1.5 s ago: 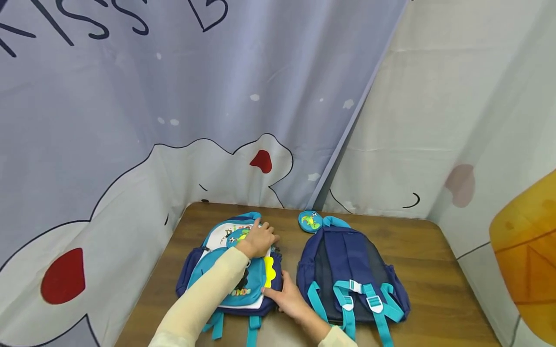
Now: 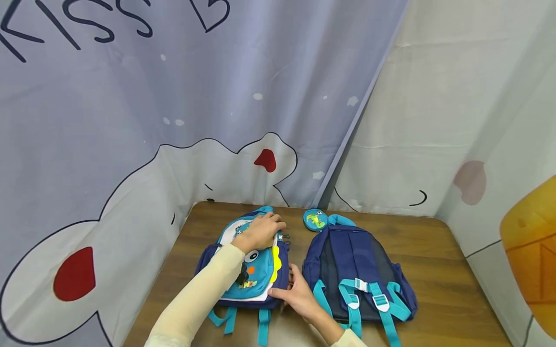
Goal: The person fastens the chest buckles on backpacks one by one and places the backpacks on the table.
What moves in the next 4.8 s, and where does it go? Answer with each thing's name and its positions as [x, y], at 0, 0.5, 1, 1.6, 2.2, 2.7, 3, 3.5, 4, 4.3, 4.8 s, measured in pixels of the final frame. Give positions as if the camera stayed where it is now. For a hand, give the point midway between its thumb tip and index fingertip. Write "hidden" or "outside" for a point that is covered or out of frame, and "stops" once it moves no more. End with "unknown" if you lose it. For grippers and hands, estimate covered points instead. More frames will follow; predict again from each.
navy and teal child's backpack: [244, 262] [250, 260] [254, 259] [256, 258] [260, 256] [261, 256] [263, 255] [267, 253] [269, 253] stops
left hand: [279, 230] [279, 224] [278, 220] [277, 217] [278, 214] [278, 212] [277, 211] [275, 209] [271, 207] [270, 206] [258, 206]
right hand: [273, 273] [274, 268] [276, 264] [277, 262] [277, 260] [277, 257] [278, 255] [276, 251] [273, 249] [272, 248] [263, 249]

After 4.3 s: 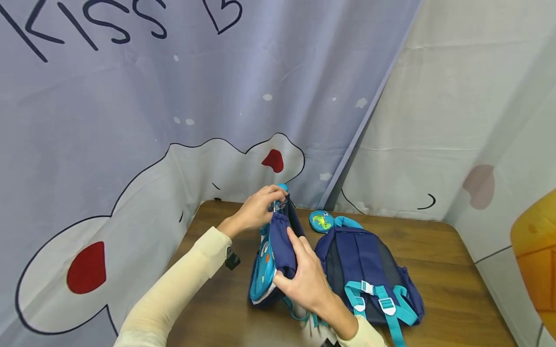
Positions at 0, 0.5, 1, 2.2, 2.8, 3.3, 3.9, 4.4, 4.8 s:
navy and teal child's backpack: [277, 253] [279, 254] [275, 253] [261, 249] [256, 250] [248, 251] [247, 252] [250, 257] [254, 260]
left hand: [277, 206] [265, 206] [258, 205] [250, 204] [247, 199] [243, 202] [241, 209] [241, 220] [242, 227]
right hand: [280, 247] [271, 247] [259, 248] [246, 263] [245, 267] [239, 270] [235, 276] [232, 281] [231, 285]

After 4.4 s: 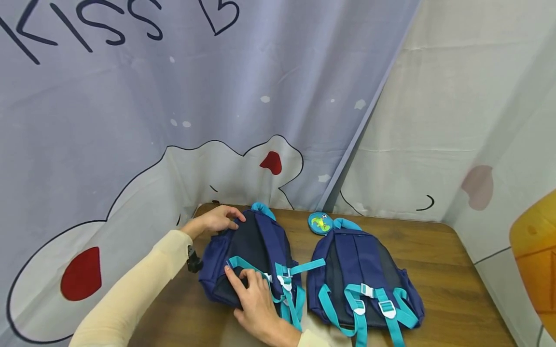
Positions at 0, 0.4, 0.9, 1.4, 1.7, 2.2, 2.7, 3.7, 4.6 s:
navy and teal child's backpack: [248, 260] [253, 263] [255, 267] [256, 268] stops
left hand: [239, 223] [240, 230] [236, 242] [236, 246] [236, 247] [236, 247] [236, 248] [237, 246] [255, 245]
right hand: [230, 286] [230, 289] [230, 292] [230, 295] [229, 296] [227, 296] [226, 300] [219, 327] [242, 310]

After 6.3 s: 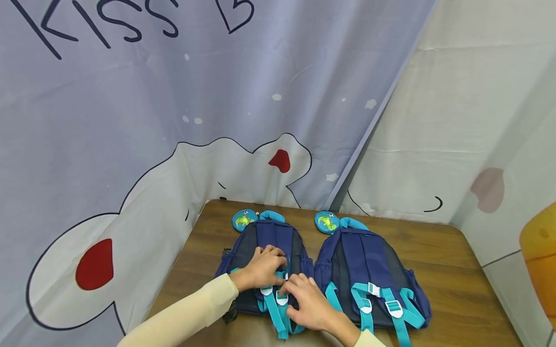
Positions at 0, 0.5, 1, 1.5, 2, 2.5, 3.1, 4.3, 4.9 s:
left hand: [283, 276] [281, 276] [274, 272] [267, 268] [265, 265] [263, 267] [261, 266] [258, 260] [261, 261]
right hand: [281, 299] [282, 297] [279, 294] [274, 285] [269, 282] [269, 283] [269, 283] [274, 275] [277, 269]

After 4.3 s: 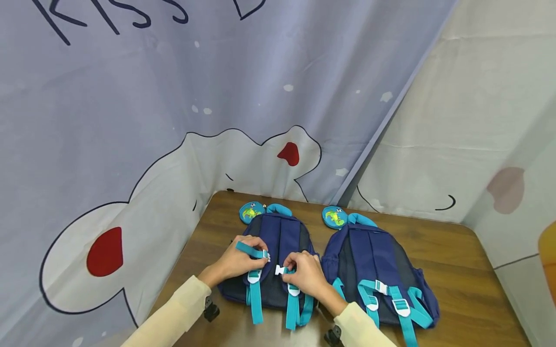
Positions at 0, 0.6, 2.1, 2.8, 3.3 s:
left hand: [265, 254] [268, 255] [270, 260] [272, 262] [275, 264]

